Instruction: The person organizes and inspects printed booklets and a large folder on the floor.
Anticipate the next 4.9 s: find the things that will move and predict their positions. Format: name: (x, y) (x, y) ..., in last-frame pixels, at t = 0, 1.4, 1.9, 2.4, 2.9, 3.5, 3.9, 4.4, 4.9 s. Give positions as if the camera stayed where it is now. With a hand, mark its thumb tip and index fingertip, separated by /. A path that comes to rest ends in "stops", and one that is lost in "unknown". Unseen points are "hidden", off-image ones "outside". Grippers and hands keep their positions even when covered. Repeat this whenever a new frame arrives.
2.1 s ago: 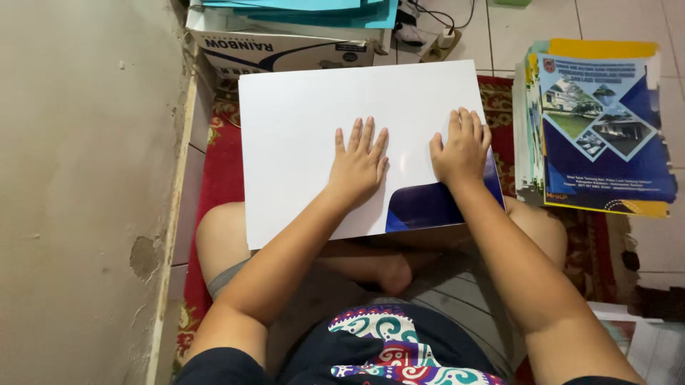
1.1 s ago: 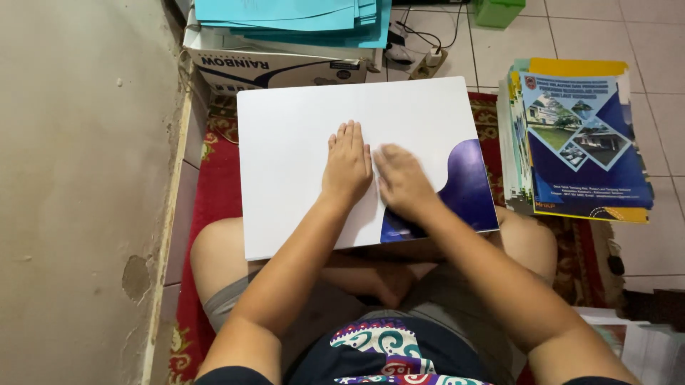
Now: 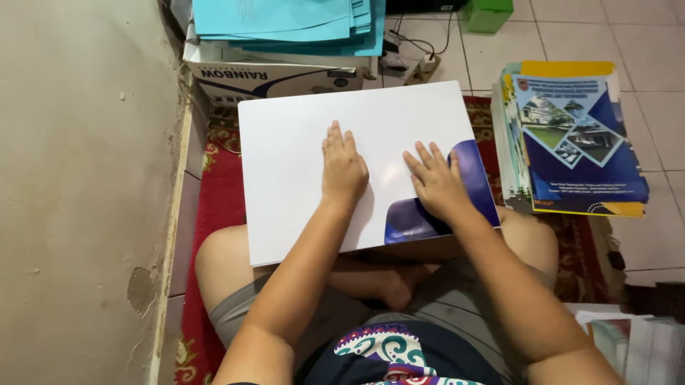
blue printed folder with white inside: (574, 137) (574, 137) (574, 137) (574, 137) (574, 137) (574, 137) (573, 135) (572, 133) (460, 186)
left hand: (354, 155)/(347, 132) (385, 192)/(372, 164) (377, 183)/(372, 158) (370, 124)/(359, 102) (370, 121)/(359, 100) (376, 120)/(358, 99) (375, 119)/(359, 99) (376, 121)/(358, 101) (367, 119)/(356, 100)
right hand: (412, 179)/(402, 155) (407, 177)/(405, 155) (408, 181)/(407, 156) (413, 173)/(430, 138) (525, 241)/(544, 222) (550, 214)/(556, 205) (529, 192)/(544, 194) (547, 191)/(546, 195) (448, 261)/(452, 217)

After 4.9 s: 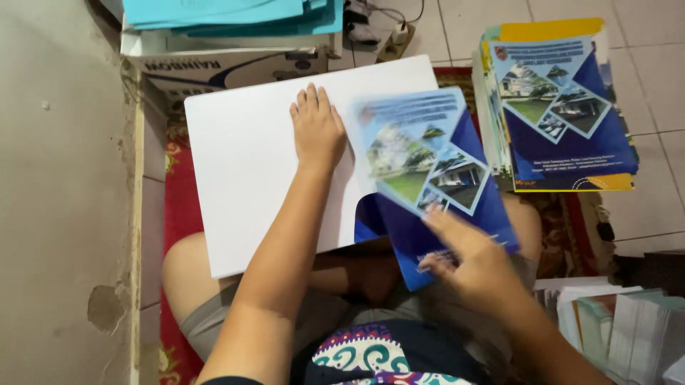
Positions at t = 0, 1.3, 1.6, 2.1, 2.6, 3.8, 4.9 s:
blue printed folder with white inside: (321, 163) (266, 179) (265, 179) (266, 176) (265, 176) (269, 177) hidden
blue printed folder with white inside: (433, 180) (399, 148) (398, 146) (398, 147) (396, 145) (385, 126) (335, 161)
left hand: (332, 109)/(319, 87) (338, 172)/(328, 134) (338, 173)/(327, 132) (339, 173)/(328, 136) (340, 172)/(328, 135) (314, 152)/(316, 126) (325, 130)/(313, 102)
right hand: (421, 265)/(425, 216) (489, 202)/(481, 185) (485, 202)/(479, 184) (476, 193)/(476, 175) (476, 184)/(468, 176) (376, 194)/(360, 183) (334, 215)/(327, 180)

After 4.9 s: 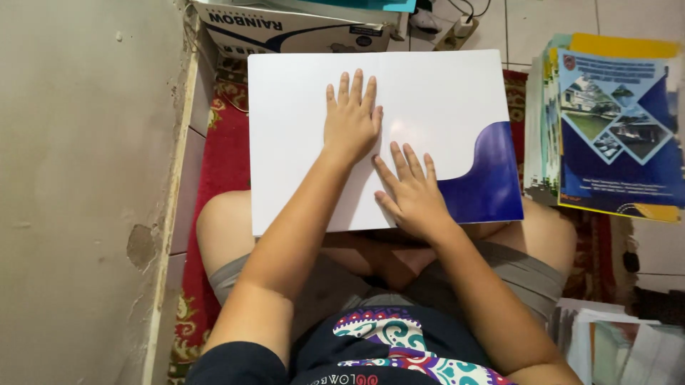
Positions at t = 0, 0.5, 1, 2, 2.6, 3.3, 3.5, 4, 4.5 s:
left hand: (380, 107)/(373, 78) (372, 107)/(367, 78) (368, 107)/(363, 79) (352, 108)/(341, 72) (354, 108)/(342, 76) (398, 155)/(396, 126) (405, 220)/(405, 185) (394, 73)/(386, 44) (406, 150)/(399, 117)
right hand: (377, 194)/(375, 158) (376, 152)/(378, 116) (375, 132)/(376, 100) (378, 193)/(380, 156) (371, 78)/(381, 47) (435, 145)/(448, 116) stops

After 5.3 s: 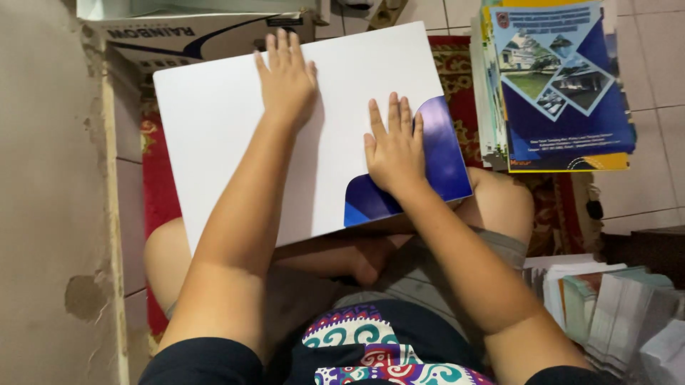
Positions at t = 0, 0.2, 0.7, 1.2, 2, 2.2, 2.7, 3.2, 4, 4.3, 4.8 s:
blue printed folder with white inside: (559, 80) (559, 80) (559, 80) (559, 80) (552, 94) (556, 94) (554, 94) (551, 92) (536, 92) (536, 93) (532, 86)
left hand: (315, 66)/(294, 37) (310, 53)/(288, 22) (340, 162)/(331, 125) (345, 154)/(332, 120) (347, 137)/(334, 124) stops
right hand: (366, 138)/(372, 103) (366, 137)/(371, 100) (364, 138)/(370, 105) (426, 247)/(430, 207) (639, 148)/(629, 142) (638, 150)/(634, 144) (639, 153)/(628, 149) (635, 153)/(620, 154) (598, 156)/(592, 156) (581, 149)/(592, 155) (586, 148)/(589, 148)

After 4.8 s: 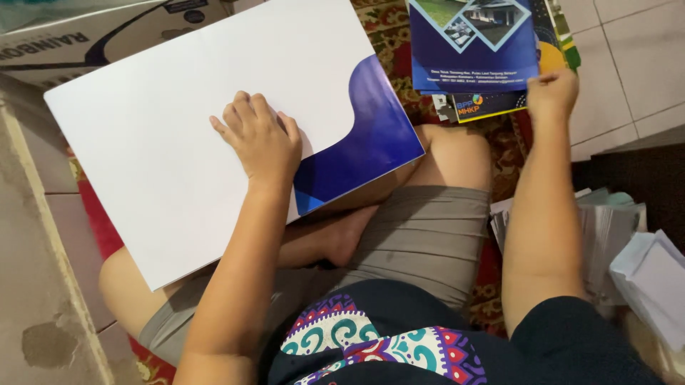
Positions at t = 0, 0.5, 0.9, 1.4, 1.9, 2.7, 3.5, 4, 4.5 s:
blue printed folder with white inside: (236, 128) (235, 130) (94, 139) (94, 139) hidden hidden hidden hidden hidden
blue printed folder with white inside: (471, 24) (479, 38) (283, 136) (277, 139) (225, 155) (232, 146) (239, 143) (232, 146) (239, 136)
left hand: (278, 118)/(262, 107) (272, 116)/(265, 108) (123, 164)/(161, 147) (137, 193)/(138, 179) (141, 204)/(101, 183) (159, 186)/(117, 167) (143, 180)/(108, 169) (141, 183)/(104, 169) (142, 182)/(102, 167)
right hand: (534, 79)/(537, 79) outside/(509, 5) (231, 303)/(213, 272) (442, 115)/(456, 100) (374, 198)/(395, 121) (381, 186)/(406, 119) (394, 145)/(418, 115) (286, 212)/(285, 169) (203, 116)/(211, 69)

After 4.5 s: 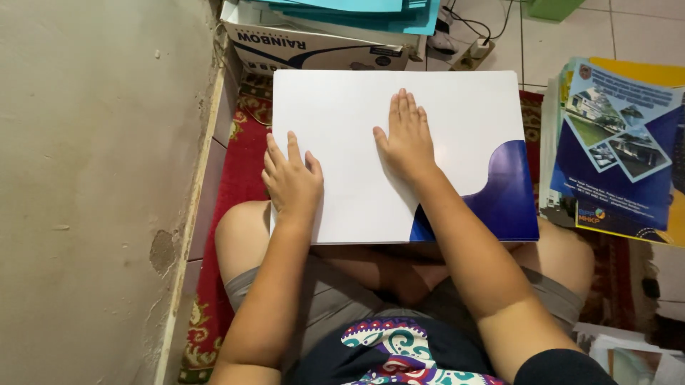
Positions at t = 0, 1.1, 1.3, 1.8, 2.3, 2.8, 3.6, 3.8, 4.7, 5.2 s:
left hand: (308, 157)/(289, 135) (422, 120)/(414, 92) (414, 74)/(402, 49) (410, 184)/(406, 153) (359, 174)/(355, 149) (408, 148)/(406, 118) (372, 122)/(364, 93) (373, 123)/(365, 95) (371, 119)/(364, 91) (378, 127)/(371, 101)
right hand: (374, 129)/(394, 100) (434, 155)/(441, 125) (433, 155)/(443, 124) (432, 153)/(441, 124) (432, 155)/(441, 125) (434, 155)/(444, 123) (434, 160)/(444, 127) (408, 156)/(419, 126) (448, 152)/(464, 124) (447, 154)/(463, 125)

